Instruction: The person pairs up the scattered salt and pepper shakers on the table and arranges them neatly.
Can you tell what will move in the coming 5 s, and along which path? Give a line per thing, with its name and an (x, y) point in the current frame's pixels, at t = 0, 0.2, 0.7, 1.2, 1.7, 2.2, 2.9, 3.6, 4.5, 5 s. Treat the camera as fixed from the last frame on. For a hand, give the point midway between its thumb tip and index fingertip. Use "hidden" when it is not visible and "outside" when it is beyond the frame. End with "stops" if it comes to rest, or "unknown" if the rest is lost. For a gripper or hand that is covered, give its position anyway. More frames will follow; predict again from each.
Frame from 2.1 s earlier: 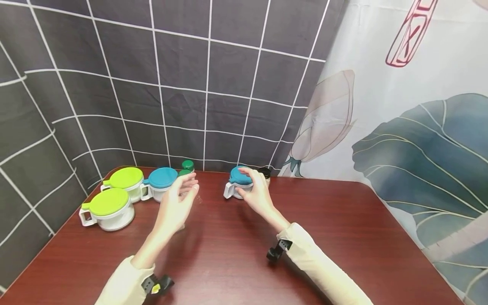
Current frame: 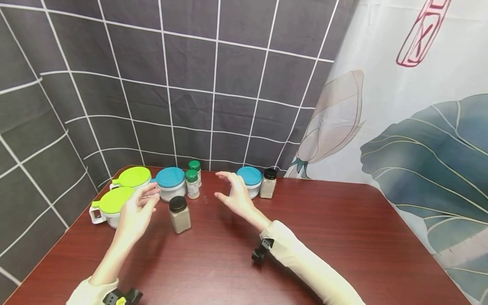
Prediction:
left hand: (159, 188) (155, 189) (146, 190) (137, 195) (124, 194) (113, 190) (90, 195) (92, 203) (98, 210) (106, 214)
right hand: (218, 184) (217, 184) (213, 183) (209, 184) (205, 182) (205, 179) (203, 177) (198, 176) (195, 177) (194, 177)

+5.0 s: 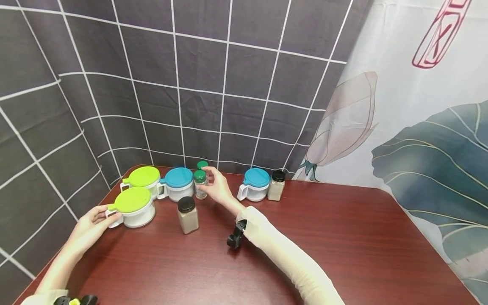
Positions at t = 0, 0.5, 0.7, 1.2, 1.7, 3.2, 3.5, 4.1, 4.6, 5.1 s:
white seasoning pot with lime-green lid: (134, 208) (138, 207) (139, 207) (139, 208) (140, 207) (147, 204) (149, 203) (153, 201) (158, 198) (162, 194)
small shaker with green cap: (201, 185) (202, 185) (203, 185) (204, 186) (203, 186) (206, 187) (209, 188) (215, 187) (218, 187) (220, 186)
left hand: (116, 213) (118, 214) (118, 214) (119, 215) (119, 216) (123, 209) (124, 208) (129, 203) (134, 198) (139, 195)
right hand: (202, 178) (204, 179) (204, 180) (206, 179) (204, 180) (207, 181) (210, 181) (216, 181) (219, 180) (220, 180)

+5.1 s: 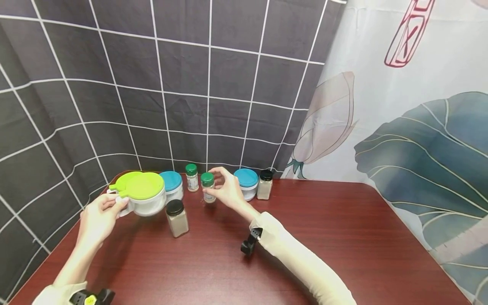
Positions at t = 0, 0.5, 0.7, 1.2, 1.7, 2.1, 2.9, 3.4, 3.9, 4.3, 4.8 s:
white seasoning pot with lime-green lid: (146, 194) (152, 188) (154, 187) (161, 183) (168, 179) (173, 176) (188, 175) (198, 178) (206, 180) (213, 183) (221, 189)
small shaker with green cap: (208, 187) (212, 187) (213, 187) (217, 187) (223, 187) (227, 186) (235, 186) (241, 186) (246, 186) (250, 187) (255, 189)
left hand: (126, 200) (131, 193) (133, 191) (139, 186) (148, 182) (154, 179) (168, 177) (179, 180) (188, 182) (197, 183) (205, 190)
right hand: (208, 181) (213, 181) (214, 181) (217, 181) (223, 181) (227, 180) (237, 181) (242, 181) (247, 180) (251, 181) (256, 184)

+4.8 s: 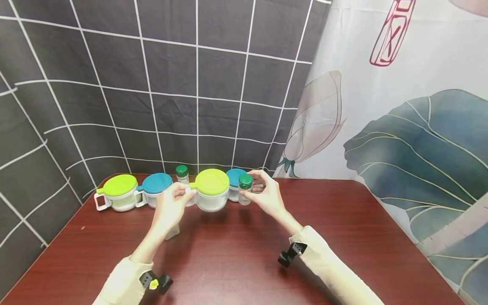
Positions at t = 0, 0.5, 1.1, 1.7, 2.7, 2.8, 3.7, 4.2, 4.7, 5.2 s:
white seasoning pot with lime-green lid: (211, 190) (219, 194) (227, 198) (236, 202) (252, 203) (253, 202) (264, 202) (269, 200) (273, 197) (277, 196)
small shaker with green cap: (246, 189) (249, 191) (258, 195) (266, 197) (277, 197) (279, 197) (287, 197) (291, 196) (295, 196) (299, 195)
left hand: (195, 191) (203, 195) (213, 198) (223, 202) (239, 203) (241, 202) (253, 203) (259, 201) (263, 198) (268, 197)
right hand: (247, 184) (251, 185) (260, 189) (268, 192) (281, 191) (282, 191) (290, 190) (294, 190) (298, 189) (302, 189)

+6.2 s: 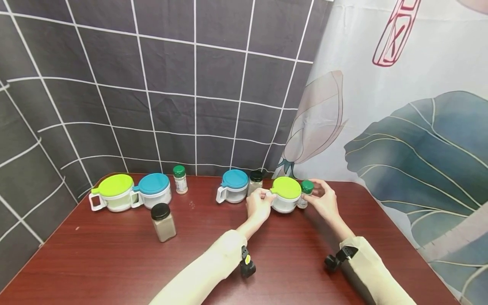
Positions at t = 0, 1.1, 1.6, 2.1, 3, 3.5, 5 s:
right hand: (309, 188) (313, 187) (314, 187) (314, 187) (316, 187) (316, 187) (320, 186)

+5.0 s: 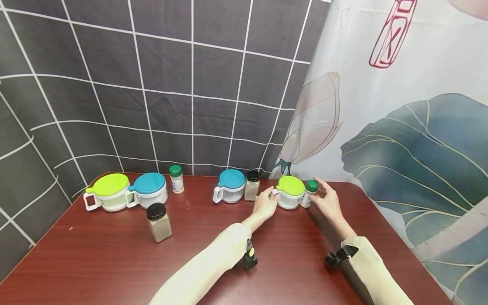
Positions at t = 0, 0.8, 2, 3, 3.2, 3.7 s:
left hand: (279, 192) (275, 196) (264, 195) (253, 196) (249, 195) (239, 194)
right hand: (317, 187) (318, 188) (316, 189) (303, 191) (299, 192) (287, 194)

